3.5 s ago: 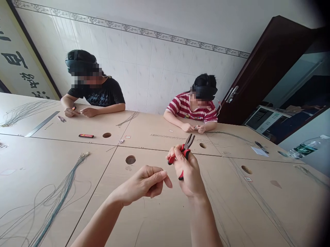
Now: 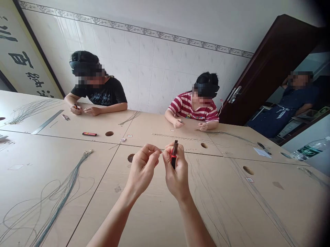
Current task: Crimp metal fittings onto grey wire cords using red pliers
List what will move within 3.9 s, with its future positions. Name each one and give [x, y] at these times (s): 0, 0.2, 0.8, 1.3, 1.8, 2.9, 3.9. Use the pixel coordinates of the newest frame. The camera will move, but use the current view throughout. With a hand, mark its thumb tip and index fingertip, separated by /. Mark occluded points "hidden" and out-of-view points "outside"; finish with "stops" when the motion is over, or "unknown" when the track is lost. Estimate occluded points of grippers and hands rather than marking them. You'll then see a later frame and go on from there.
red and black pliers: [174, 154] [173, 155] [171, 156] [168, 156] [167, 157] [165, 153] [164, 155]
thin grey wire cord: [159, 151] [159, 151] [158, 151] [156, 150] [155, 154] [145, 149] [146, 151]
left hand: [158, 150]/[159, 156] [158, 151]/[158, 155] [156, 150]/[155, 158] [155, 149]/[153, 157] [153, 152]/[152, 159] [143, 149]/[142, 155] [144, 151]/[142, 157]

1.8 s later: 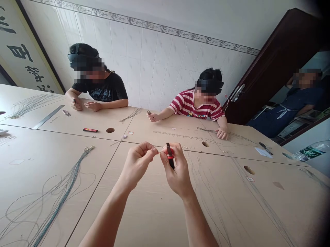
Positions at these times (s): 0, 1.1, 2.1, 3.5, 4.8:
red and black pliers: [170, 155] [168, 151] [167, 153] [175, 156] [169, 166]
thin grey wire cord: [157, 152] [147, 147] [148, 149] [150, 151] [147, 164]
left hand: [156, 150]/[154, 157] [145, 146]/[144, 152] [146, 148]/[144, 155] [149, 154]/[151, 156] [136, 145]/[124, 157]
right hand: [164, 154]/[162, 155] [168, 152]/[165, 151] [168, 151]/[167, 152] [179, 154]/[176, 157] [176, 164]/[172, 168]

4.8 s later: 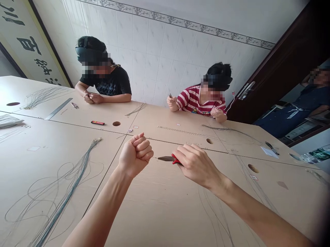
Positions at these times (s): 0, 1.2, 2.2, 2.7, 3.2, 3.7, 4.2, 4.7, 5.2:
red and black pliers: [174, 159] [175, 164] [173, 163] [174, 163] [177, 163] [176, 164] [175, 166] [173, 164] [172, 164]
thin grey wire cord: [154, 156] [154, 163] [152, 160] [153, 161] [157, 159] [155, 159] [155, 161] [154, 161] [151, 164]
left hand: [143, 138]/[132, 148] [147, 140]/[135, 148] [145, 139]/[134, 147] [146, 140]/[135, 147] [150, 139]/[139, 145] [151, 141]/[140, 145] [150, 143]/[139, 146] [148, 141]/[140, 148] [154, 153]/[158, 152]
right hand: [182, 157]/[177, 161] [182, 161]/[179, 166] [182, 160]/[178, 163] [182, 161]/[179, 164] [181, 161]/[181, 164] [180, 163]/[179, 165] [178, 165]/[178, 168] [178, 164]/[176, 167] [177, 162]/[176, 166]

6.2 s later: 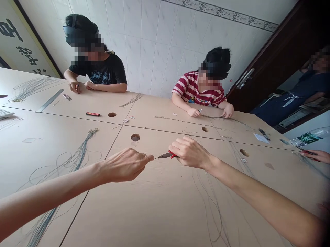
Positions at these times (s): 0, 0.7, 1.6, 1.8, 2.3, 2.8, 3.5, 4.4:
red and black pliers: [171, 155] [173, 153] [160, 150] stops
thin grey wire cord: [154, 158] [155, 156] [145, 146] [145, 147] [145, 148] [146, 149] [148, 149] [152, 149]
left hand: [142, 160]/[152, 158] [138, 153]/[148, 156] [141, 143]/[147, 144] [142, 145]/[147, 145] [134, 151]/[147, 149] [137, 144]/[149, 151] [144, 145]/[148, 148] [150, 151]/[146, 157]
right hand: [175, 149]/[174, 152] [178, 147]/[176, 149] [149, 153]/[150, 151] [148, 152]/[149, 154] [152, 150]/[154, 156] [151, 150]/[154, 156] [153, 149]/[156, 156] [157, 151]/[159, 155]

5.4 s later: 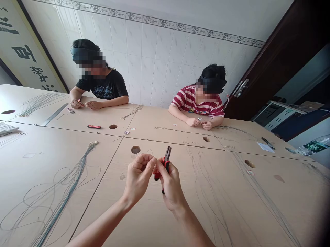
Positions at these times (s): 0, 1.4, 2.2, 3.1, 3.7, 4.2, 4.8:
red and black pliers: [164, 165] [170, 167] [170, 168] stops
thin grey wire cord: [155, 161] [157, 167] [157, 167] [157, 168] [157, 169] [156, 168] [155, 168]
left hand: [155, 159]/[155, 164] [155, 167]/[154, 172] [155, 166]/[156, 170] [156, 168]/[154, 175] [156, 167]/[154, 174] [155, 167]/[152, 176] [153, 166]/[152, 172]
right hand: [158, 160]/[157, 170] [161, 168]/[163, 176] [161, 169]/[164, 176] [162, 169]/[161, 171] [163, 170]/[164, 175] stops

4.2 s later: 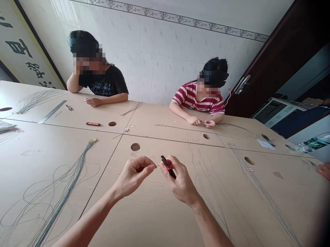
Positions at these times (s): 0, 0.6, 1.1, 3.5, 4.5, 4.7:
red and black pliers: [168, 166] [169, 167] [167, 166] [165, 163] [172, 161] [157, 175]
thin grey wire cord: [156, 166] [154, 165] [155, 164] [153, 198] [149, 201] [122, 177]
left hand: [154, 165]/[152, 173] [152, 164]/[151, 170] [153, 164]/[152, 169] [147, 228]/outside [134, 246]/outside [35, 177]/[108, 161]
right hand: [162, 167]/[163, 171] [163, 168]/[164, 173] [158, 167]/[160, 174] [158, 165]/[159, 168] [166, 162]/[166, 164] [155, 176]/[153, 178]

